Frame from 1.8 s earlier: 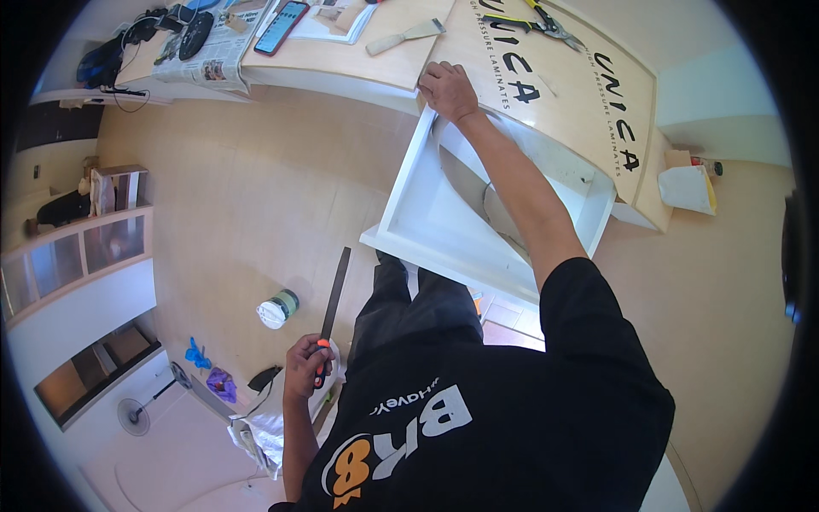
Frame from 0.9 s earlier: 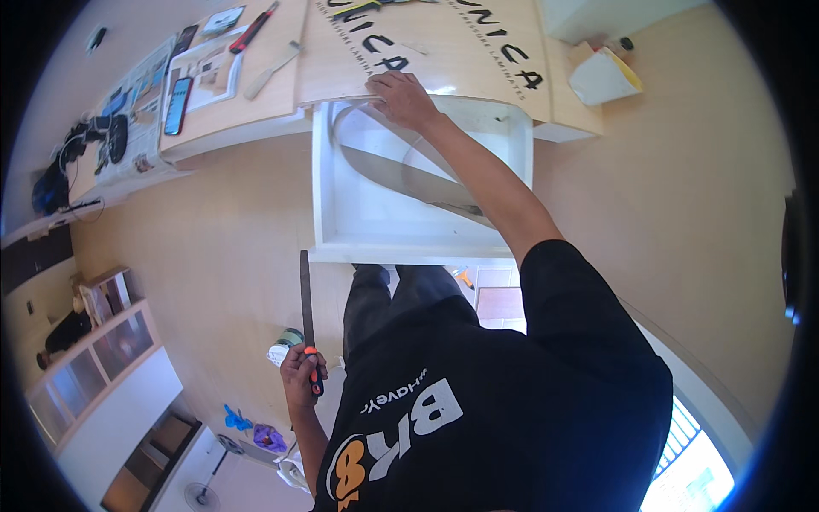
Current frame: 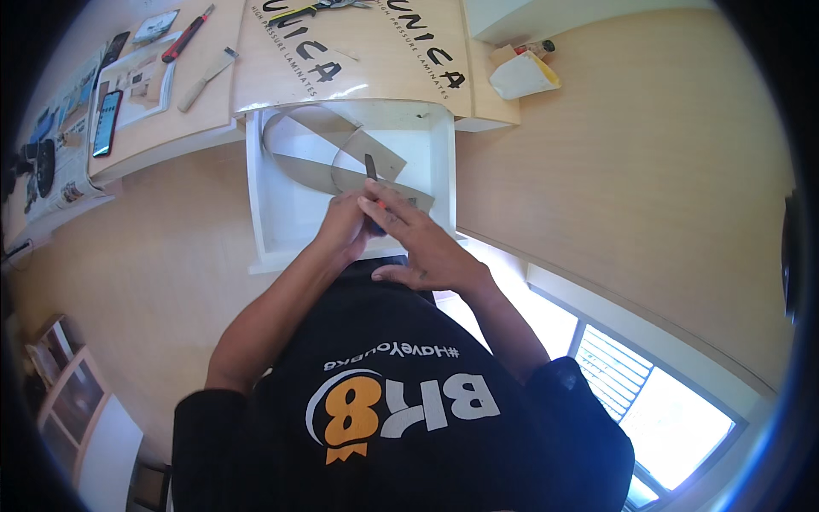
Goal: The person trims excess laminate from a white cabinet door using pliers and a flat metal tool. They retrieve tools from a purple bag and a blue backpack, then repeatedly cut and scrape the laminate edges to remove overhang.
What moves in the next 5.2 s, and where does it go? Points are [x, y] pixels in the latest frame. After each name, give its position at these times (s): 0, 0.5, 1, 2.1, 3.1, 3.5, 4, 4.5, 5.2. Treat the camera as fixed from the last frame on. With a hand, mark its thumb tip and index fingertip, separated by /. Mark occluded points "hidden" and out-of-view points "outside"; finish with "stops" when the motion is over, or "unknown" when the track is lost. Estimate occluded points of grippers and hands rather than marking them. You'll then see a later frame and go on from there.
flat metal file with orange and dark blue handle: [374, 189] [476, 115] [453, 96] [449, 97] [449, 110] [454, 101] [456, 105] [471, 108] [488, 103]
left hand: [376, 188]/[385, 196] [420, 135]/[402, 110] [386, 105]/[394, 104] [372, 99]/[377, 85] [371, 102]/[375, 87] [382, 98]/[386, 84] [386, 97]/[391, 84] [401, 97]/[408, 88] [409, 101]/[416, 97]
right hand: [383, 257]/[364, 206] [509, 123]/[506, 109] [495, 99]/[493, 88] [471, 94]/[473, 91] [473, 110]/[472, 111] [480, 101]/[478, 103] [477, 108]/[479, 102] [493, 109]/[497, 106] [512, 106]/[515, 100]

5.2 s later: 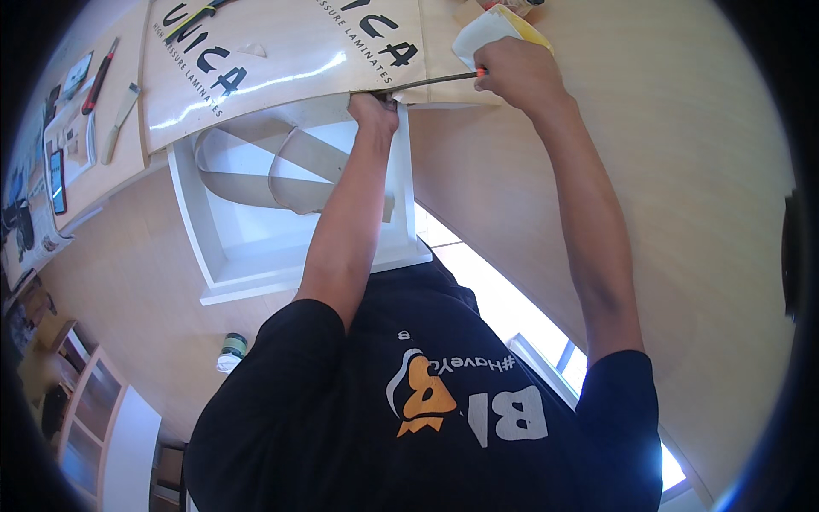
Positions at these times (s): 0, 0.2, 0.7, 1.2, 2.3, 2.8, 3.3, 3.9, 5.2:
flat metal file with orange and dark blue handle: [458, 77] [463, 79] [459, 84] [394, 160] [467, 81] [466, 79] stops
left hand: [360, 80]/[369, 74] [364, 88]/[376, 83] [381, 92]/[391, 86] [337, 121]/[346, 122] [388, 85]/[396, 90] [394, 84]/[399, 92] [393, 88]/[397, 85] stops
right hand: [486, 82]/[491, 73] [489, 85]/[495, 76] [492, 85]/[495, 84] [415, 180]/[421, 174] [510, 84]/[502, 87] [508, 83]/[500, 85] [503, 79]/[497, 84] stops

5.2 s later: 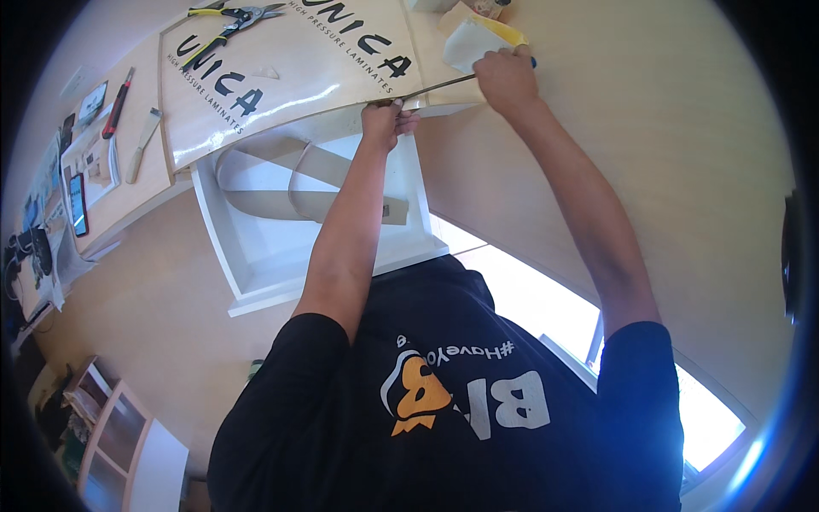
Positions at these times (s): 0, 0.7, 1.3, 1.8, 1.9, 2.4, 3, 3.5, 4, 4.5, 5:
flat metal file with orange and dark blue handle: [453, 81] [465, 79] [467, 80] [463, 79] [460, 79] [463, 72] [458, 77] [455, 138] [294, 221] [287, 251] [279, 265]
small pale wooden block: [413, 102] [413, 102] [413, 102] [413, 102] [413, 102] [413, 102] [413, 102] [413, 102] [413, 103] [415, 105] [448, 152]
left hand: [399, 100]/[398, 99] [398, 99]/[399, 100] [407, 92]/[407, 97] [412, 95]/[400, 95] [410, 95]/[399, 96] [414, 88]/[409, 93] [416, 90]/[409, 93] [392, 130]/[406, 140] [312, 212]/[316, 198] [300, 240]/[302, 226] [294, 250]/[294, 237]
right hand: [486, 71]/[486, 77] [500, 75]/[493, 78] [505, 74]/[496, 77] [496, 66]/[496, 73] [498, 68]/[498, 74] [501, 55]/[502, 62] [487, 67]/[488, 72] [481, 162]/[485, 160] [413, 104]/[418, 114] [416, 107]/[422, 112] [442, 153]/[446, 154]

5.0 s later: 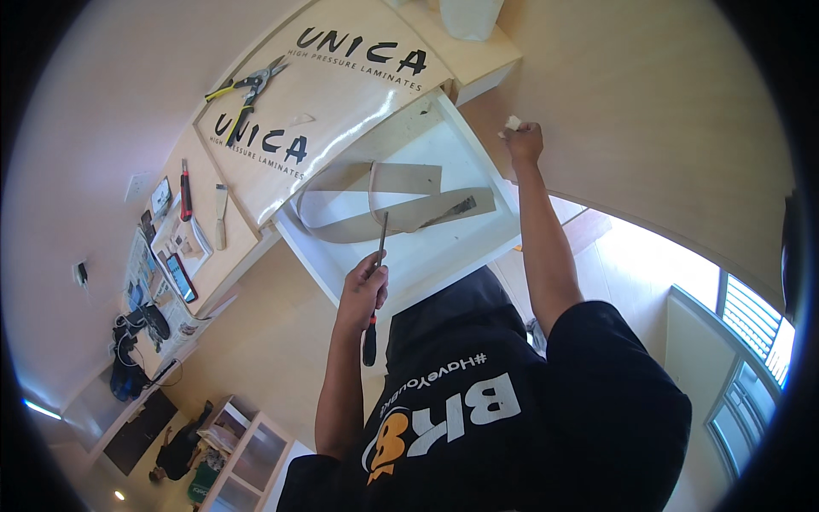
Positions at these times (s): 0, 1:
flat metal file with orange and dark blue handle: [376, 284] [264, 288]
small pale wooden block: [513, 123] [327, 121]
left hand: [386, 268]/[386, 254] [272, 287]/[275, 270]
right hand: [507, 126]/[512, 126] [366, 104]/[413, 103]

